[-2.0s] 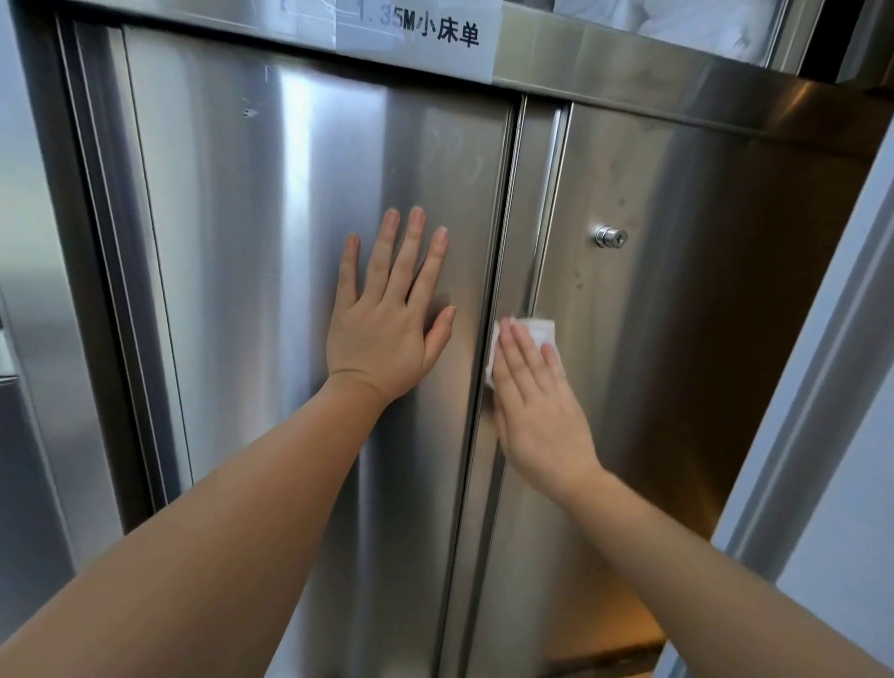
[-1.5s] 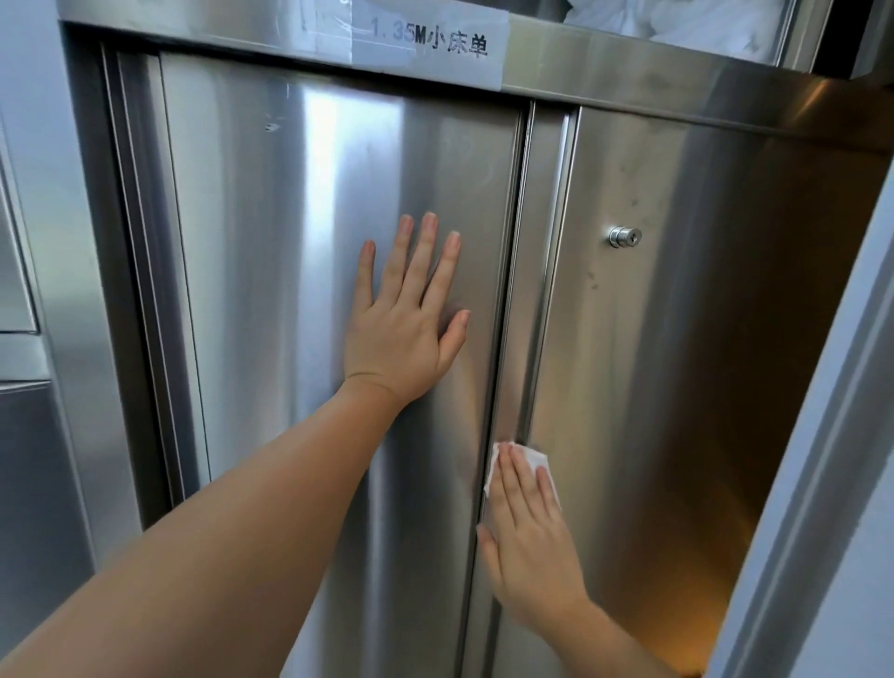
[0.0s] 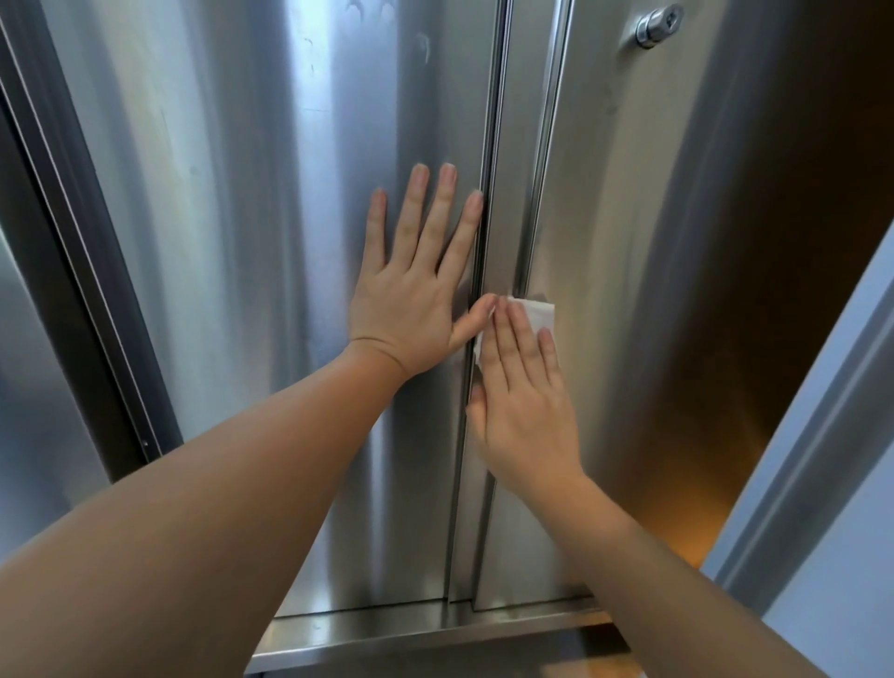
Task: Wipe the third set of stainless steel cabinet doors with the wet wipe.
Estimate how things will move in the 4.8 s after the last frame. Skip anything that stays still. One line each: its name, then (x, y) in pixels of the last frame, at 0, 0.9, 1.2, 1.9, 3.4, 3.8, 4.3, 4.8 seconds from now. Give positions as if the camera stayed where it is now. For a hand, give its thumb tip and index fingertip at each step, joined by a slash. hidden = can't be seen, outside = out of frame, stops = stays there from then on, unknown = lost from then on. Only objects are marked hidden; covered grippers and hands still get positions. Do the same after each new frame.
white wet wipe: (518, 328) (487, 481) (485, 457) (460, 552) (553, 284) (548, 278) (518, 410) (509, 428)
left hand: (492, 280)/(467, 187) (487, 282)/(469, 188) (490, 292)/(463, 206) (475, 348)/(457, 271) stops
right hand: (479, 379)/(497, 315) (454, 522)/(473, 465) (454, 503)/(479, 442) (461, 558)/(465, 526) (537, 339)/(513, 295) (521, 356)/(507, 305) (492, 447)/(486, 443) (484, 453)/(483, 458)

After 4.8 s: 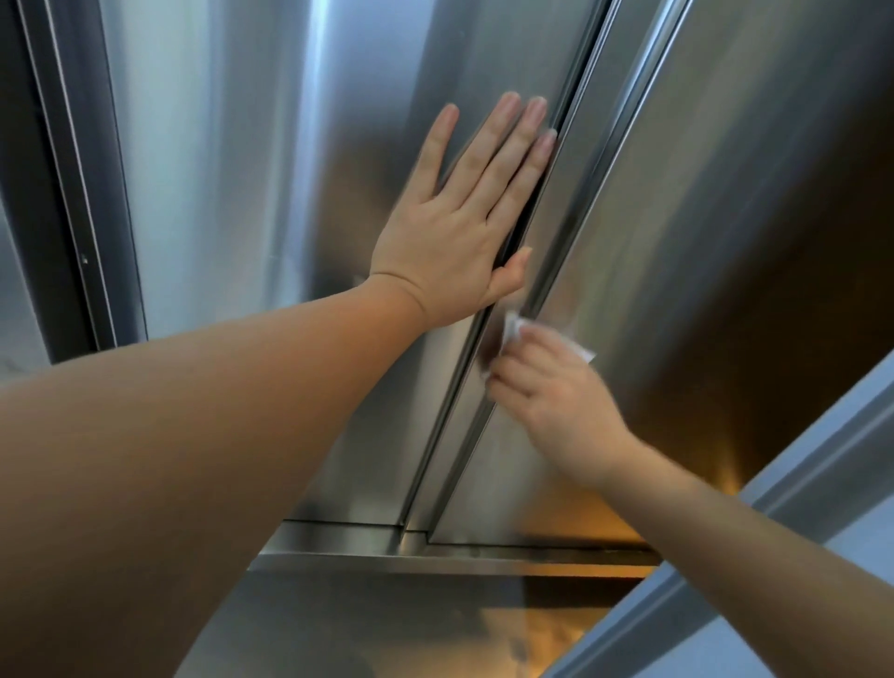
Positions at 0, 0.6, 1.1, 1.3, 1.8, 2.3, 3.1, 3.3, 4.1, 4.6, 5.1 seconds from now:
white wet wipe: (538, 345) (470, 477) (493, 429) (538, 339) outside outside outside outside outside outside outside
left hand: (526, 232)/(540, 120) (526, 232)/(542, 121) (528, 230)/(545, 117) (527, 229)/(542, 114) (557, 165)/(582, 22) outside unknown
right hand: (504, 368)/(499, 375) (454, 514)/(449, 511) (503, 476)/(470, 453) (532, 371)/(506, 364) outside outside outside outside outside outside outside

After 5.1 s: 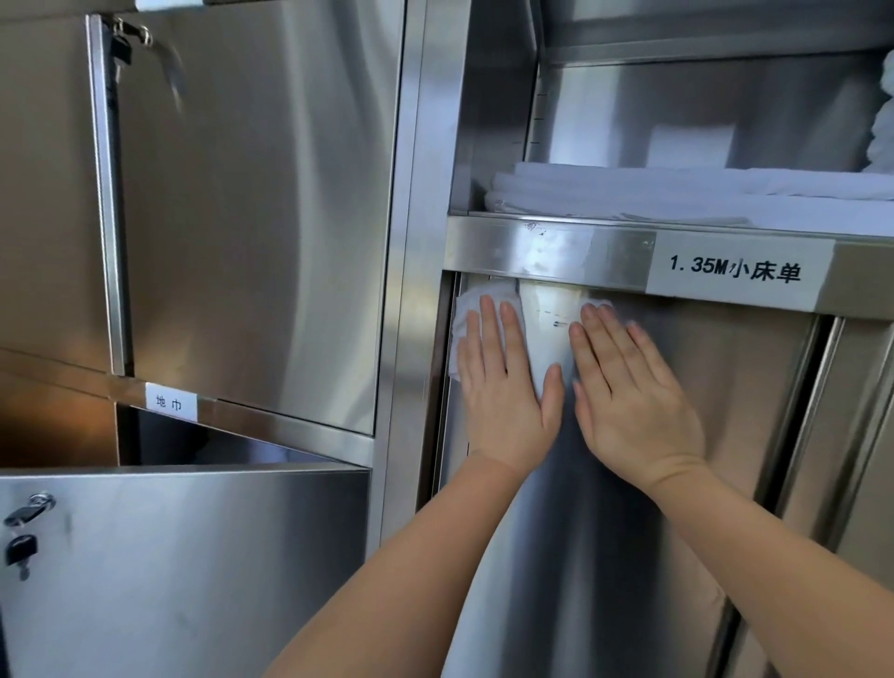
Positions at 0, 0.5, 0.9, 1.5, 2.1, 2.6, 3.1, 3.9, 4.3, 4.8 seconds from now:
white wet wipe: (483, 326) (484, 310) (486, 298) (482, 336) (485, 318) (462, 496) (470, 453) (463, 495) (478, 394) (467, 471)
left hand: (549, 361)/(503, 306) (548, 337)/(506, 282) (541, 316)/(508, 272) (541, 386)/(496, 320) (541, 363)/(496, 299) (516, 541)/(475, 480) (519, 494)/(480, 434) (513, 539)/(475, 480) (527, 436)/(485, 376) (513, 519)/(477, 458)
right hand: (583, 367)/(589, 312) (584, 368)/(588, 313) (586, 369)/(591, 313) (583, 373)/(588, 317) (566, 457)/(576, 398) stops

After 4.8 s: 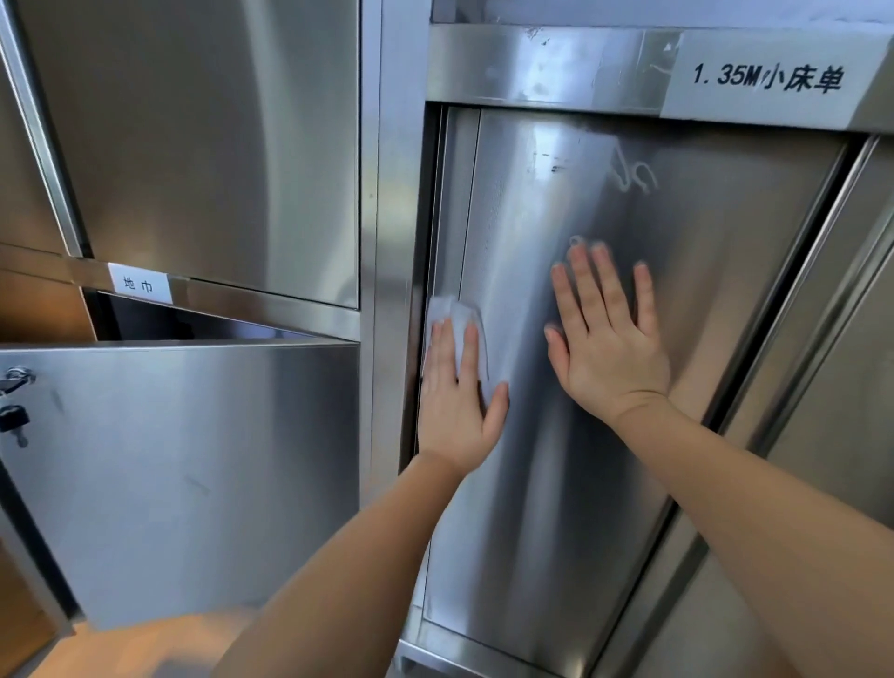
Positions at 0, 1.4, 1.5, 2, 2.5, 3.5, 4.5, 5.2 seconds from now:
white wet wipe: (455, 337) (439, 455) (442, 438) (444, 448) (445, 460) (430, 511) (418, 588) (440, 495)
left hand: (501, 380)/(466, 324) (486, 483)/(443, 440) (486, 467)/(446, 423) (486, 482)/(449, 437) (487, 481)/(443, 442) (470, 527)/(427, 498) (457, 575)/(416, 567) (485, 520)/(442, 482)
right hand: (553, 318)/(565, 258) (507, 441)/(527, 398) (507, 439)/(526, 398) (509, 438)/(529, 397) (506, 440)/(528, 398) (498, 501)/(502, 459) stops

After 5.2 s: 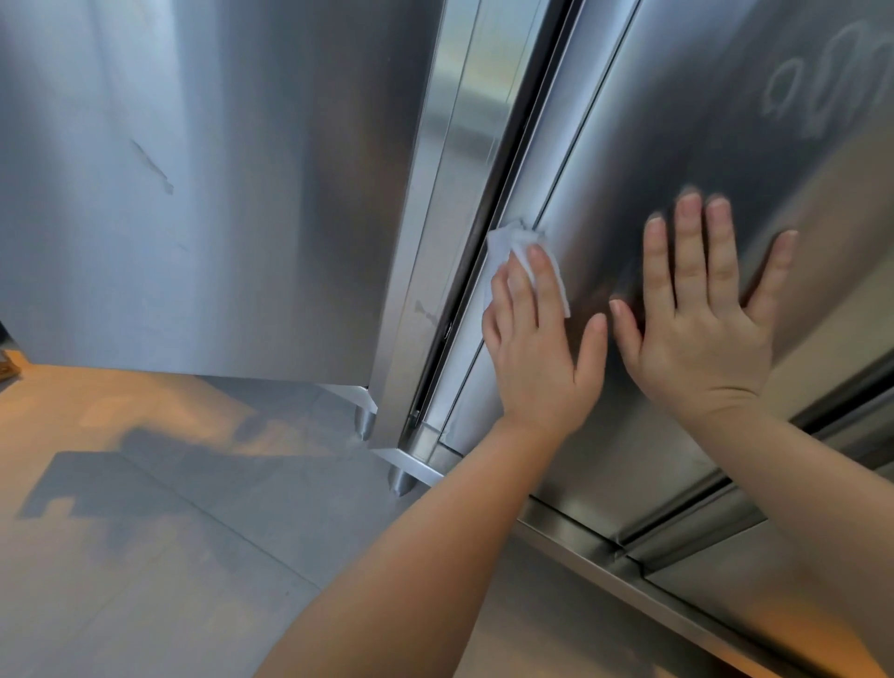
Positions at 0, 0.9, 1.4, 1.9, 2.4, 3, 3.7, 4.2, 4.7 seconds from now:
white wet wipe: (524, 270) (454, 393) (444, 408) (514, 250) (521, 230) (563, 127) (624, 15) (584, 117) (512, 318)
left hand: (592, 313)/(529, 254) (519, 395)/(458, 377) (482, 391)/(449, 379) (581, 269)/(521, 223) (585, 275)/(534, 207) (623, 187)/(572, 105) (693, 103)/outside (640, 201)/(597, 104) (568, 341)/(510, 272)

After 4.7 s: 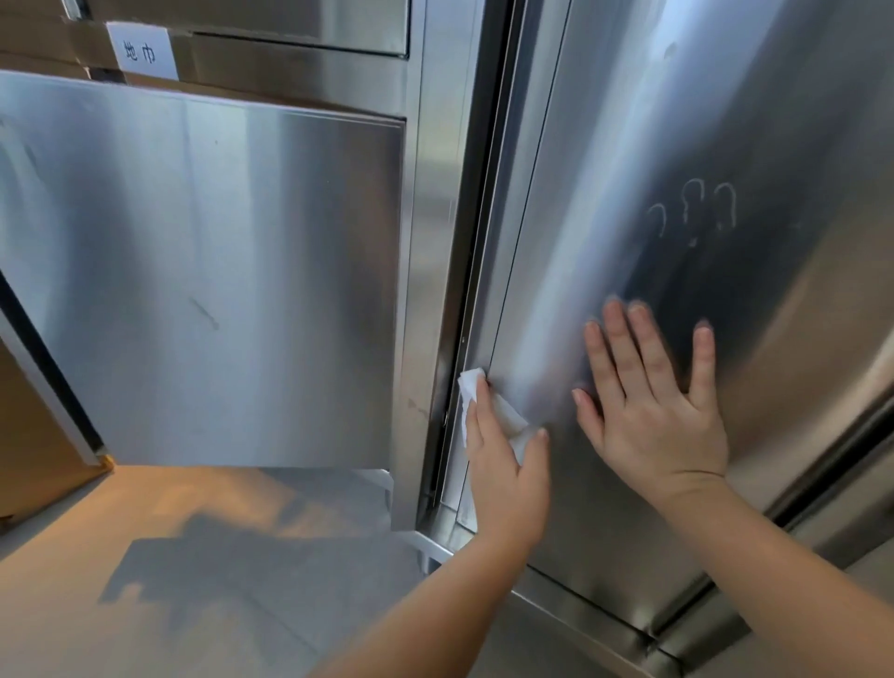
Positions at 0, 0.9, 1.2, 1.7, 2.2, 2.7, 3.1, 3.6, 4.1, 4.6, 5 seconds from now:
white wet wipe: (487, 410) (479, 414) (456, 491) (494, 360) (527, 171) outside outside outside outside hidden hidden
left hand: (540, 428)/(483, 369) (542, 449)/(471, 399) (509, 503)/(452, 471) (561, 408)/(489, 340) (609, 243)/(523, 152) outside outside outside outside unknown
right hand: (583, 377)/(602, 314) (583, 380)/(601, 320) (586, 379)/(603, 319) (586, 378)/(604, 316) (632, 325)/(647, 244) outside outside outside outside outside unknown

